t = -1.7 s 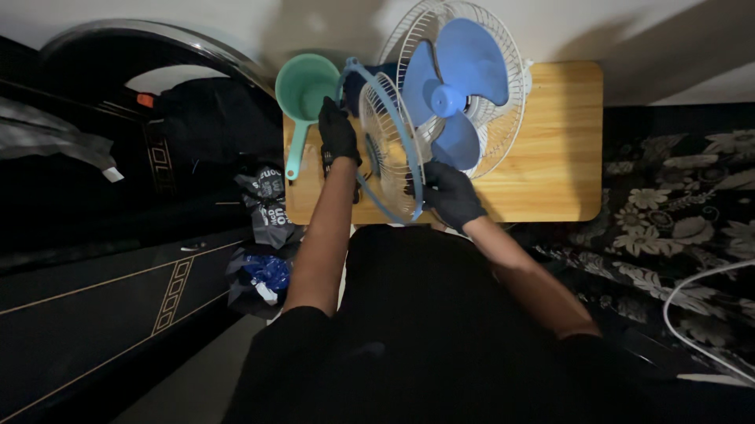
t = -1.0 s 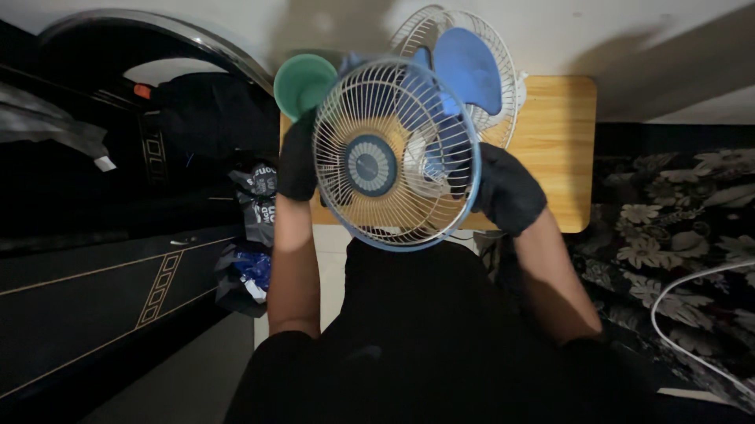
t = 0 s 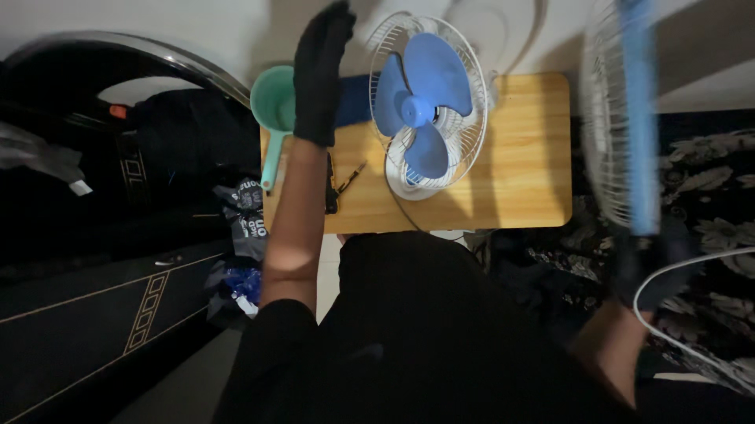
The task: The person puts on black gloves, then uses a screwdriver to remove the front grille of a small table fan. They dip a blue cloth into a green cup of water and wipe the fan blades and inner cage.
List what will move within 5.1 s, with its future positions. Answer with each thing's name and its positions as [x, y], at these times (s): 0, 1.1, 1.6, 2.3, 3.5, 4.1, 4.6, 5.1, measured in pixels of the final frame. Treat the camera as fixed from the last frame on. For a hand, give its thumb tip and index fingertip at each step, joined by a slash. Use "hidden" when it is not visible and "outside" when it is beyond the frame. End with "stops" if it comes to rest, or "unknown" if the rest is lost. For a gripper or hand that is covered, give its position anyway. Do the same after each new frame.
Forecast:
blue-rimmed front fan grille: [622, 118] [518, 120] [539, 106] stops
table fan with blue blades: [422, 111] [421, 110] [423, 112] [439, 102] [466, 125] [466, 106] [468, 102] [471, 93]
left hand: [341, 33]/[343, 13] [412, 138]/[419, 96] [415, 135]/[421, 103] [442, 132]/[444, 99] [394, 147]/[370, 122] [419, 121]/[424, 110] [425, 95]/[431, 83] [428, 97]/[434, 86]
right hand: [623, 226]/[642, 222] [512, 183]/[509, 173] [502, 140]/[522, 116] [477, 66]/[462, 64] [565, 116]/[547, 113] [507, 85]/[483, 82] [473, 93]/[455, 95] [464, 99]/[451, 100]

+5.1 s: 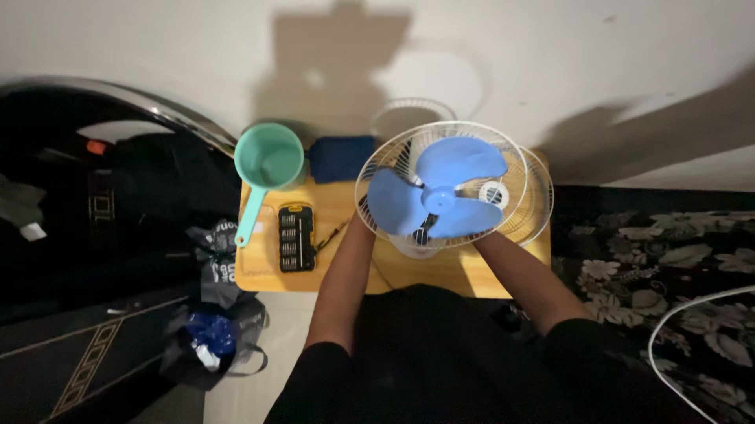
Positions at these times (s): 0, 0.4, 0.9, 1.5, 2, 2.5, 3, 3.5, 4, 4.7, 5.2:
table fan with blue blades: [439, 196] [447, 199] [455, 198] stops
blue cloth: [341, 159] [341, 159] [341, 159] [333, 170] [329, 215] [415, 277] [516, 264] [496, 274] [419, 331] [325, 229] [347, 166]
green cup with long handle: [269, 159] [269, 159] [269, 159] [269, 159] [269, 159] [269, 159] [269, 159] [269, 159] [269, 159] [270, 169] [287, 172]
left hand: [404, 180]/[410, 171] [402, 186]/[409, 177] [346, 202]/[345, 196] [344, 195]/[350, 174] [313, 208]/[299, 201] [398, 252]/[387, 221] [465, 246]/[462, 210] [449, 269]/[461, 233] [432, 294]/[422, 276] [282, 206]/[260, 193] [289, 208]/[279, 202]
right hand: [435, 186]/[424, 185] [431, 193]/[425, 191] [462, 229]/[463, 226] [427, 301]/[428, 300] [387, 306]/[375, 284] [429, 270]/[436, 227] [522, 260]/[584, 211] [523, 260]/[535, 248] [433, 285]/[432, 269] [312, 203]/[317, 182] [291, 168]/[294, 168]

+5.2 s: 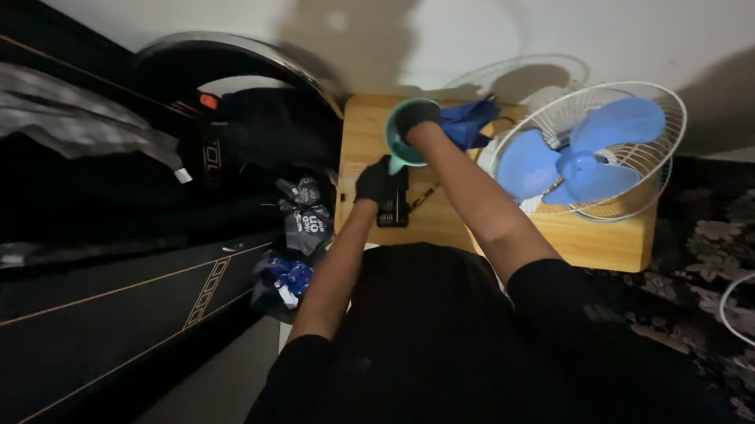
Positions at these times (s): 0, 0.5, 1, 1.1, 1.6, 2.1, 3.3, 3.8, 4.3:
blue cloth: [467, 122] [467, 125] [466, 122] [464, 122] [462, 117] [462, 118] [433, 166] [427, 178] [426, 179]
green cup with long handle: [410, 132] [409, 130] [409, 127] [409, 128] [410, 126] [410, 126] [414, 131] [425, 121] [425, 121]
left hand: [404, 168]/[392, 160] [401, 169]/[390, 162] [402, 168]/[392, 161] [402, 167]/[391, 160] [403, 166]/[392, 162] [405, 166]/[391, 156] [399, 141]/[391, 124] [445, 104]/[453, 98] [422, 88]/[437, 109]
right hand: [404, 123]/[405, 122] [408, 124]/[407, 121] [404, 123]/[406, 122] [404, 124]/[406, 123] [403, 128]/[406, 126] [403, 131]/[406, 129] [412, 126]/[422, 117] [435, 125]/[442, 114] [431, 132]/[442, 125]

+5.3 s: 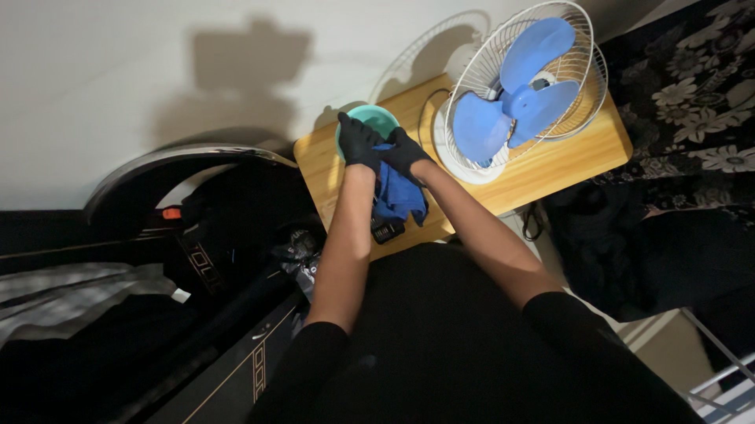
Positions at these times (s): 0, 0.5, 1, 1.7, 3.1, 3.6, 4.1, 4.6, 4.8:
table fan with blue blades: [518, 98] [518, 98] [518, 98] [537, 95] [552, 91] [554, 100] [547, 96] stops
blue cloth: [398, 191] [397, 192] [395, 196] [617, 86] [696, 50] [708, 31] [710, 39] [700, 49] [684, 62]
left hand: [343, 113]/[357, 128] [344, 115]/[350, 126] [363, 111]/[366, 113] [555, 74]/[535, 31] [597, 75]/[596, 31] [592, 81]/[597, 20] [570, 88]/[584, 32] [582, 77]/[578, 33] [595, 53]/[585, 30]
right hand: [375, 154]/[390, 138] [371, 156]/[388, 137] [376, 172]/[382, 152] [636, 48]/[643, 19] [621, 54]/[623, 26] [660, 28]/[662, 13] [619, 86]/[607, 79] [617, 67]/[616, 40] [627, 79]/[613, 70]

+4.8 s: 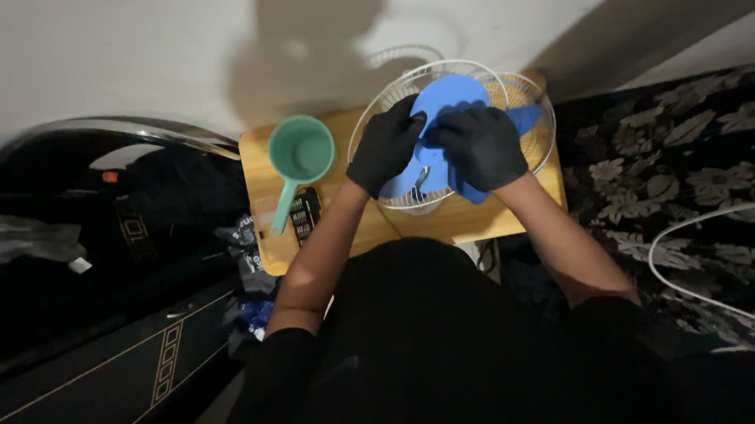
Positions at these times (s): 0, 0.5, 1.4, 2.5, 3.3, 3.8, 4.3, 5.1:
table fan with blue blades: [429, 141] [430, 142] [424, 151] [427, 145] [433, 136] [440, 131] [434, 131] [438, 125]
blue cloth: [484, 146] [547, 115] [474, 120] [468, 142] [456, 176] [467, 156] [467, 142] [452, 159]
left hand: [425, 120]/[424, 97] [416, 118]/[414, 103] [405, 133]/[404, 116] [396, 136]/[389, 120] [406, 152]/[396, 132] [415, 147]/[406, 123] [408, 147]/[398, 120] [406, 134]/[395, 111]
right hand: [443, 149]/[429, 140] [466, 124]/[459, 111] [423, 116]/[405, 103] [468, 129]/[451, 126] [442, 110]/[449, 98] [472, 97]/[472, 81] [495, 89]/[489, 72] [474, 100]/[471, 87]

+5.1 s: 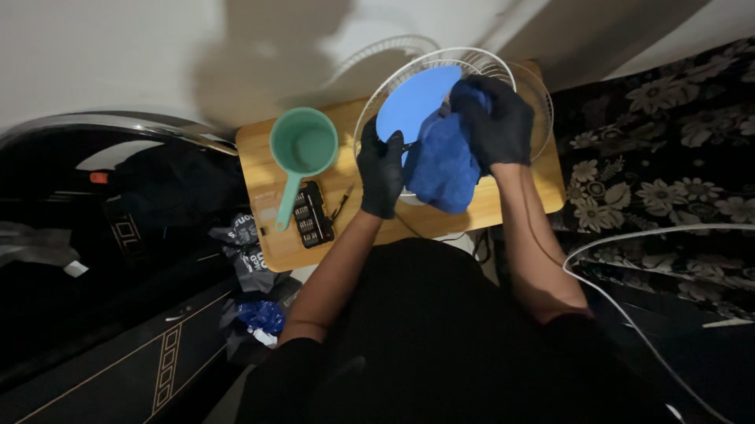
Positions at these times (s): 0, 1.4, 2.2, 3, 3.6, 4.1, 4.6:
blue cloth: [446, 159] [459, 149] [465, 142] [443, 163] [487, 177] [471, 174] [460, 195]
left hand: [398, 136]/[387, 113] [402, 135]/[394, 109] [403, 132]/[396, 105] [444, 97]/[442, 60] [358, 94]/[410, 76] [389, 181]/[364, 152] [444, 184]/[447, 141]
right hand: [465, 100]/[462, 86] [476, 94]/[469, 79] [494, 73]/[502, 63] [450, 130]/[438, 119] [527, 126]/[520, 102] [502, 131]/[492, 107] [485, 164]/[471, 135]

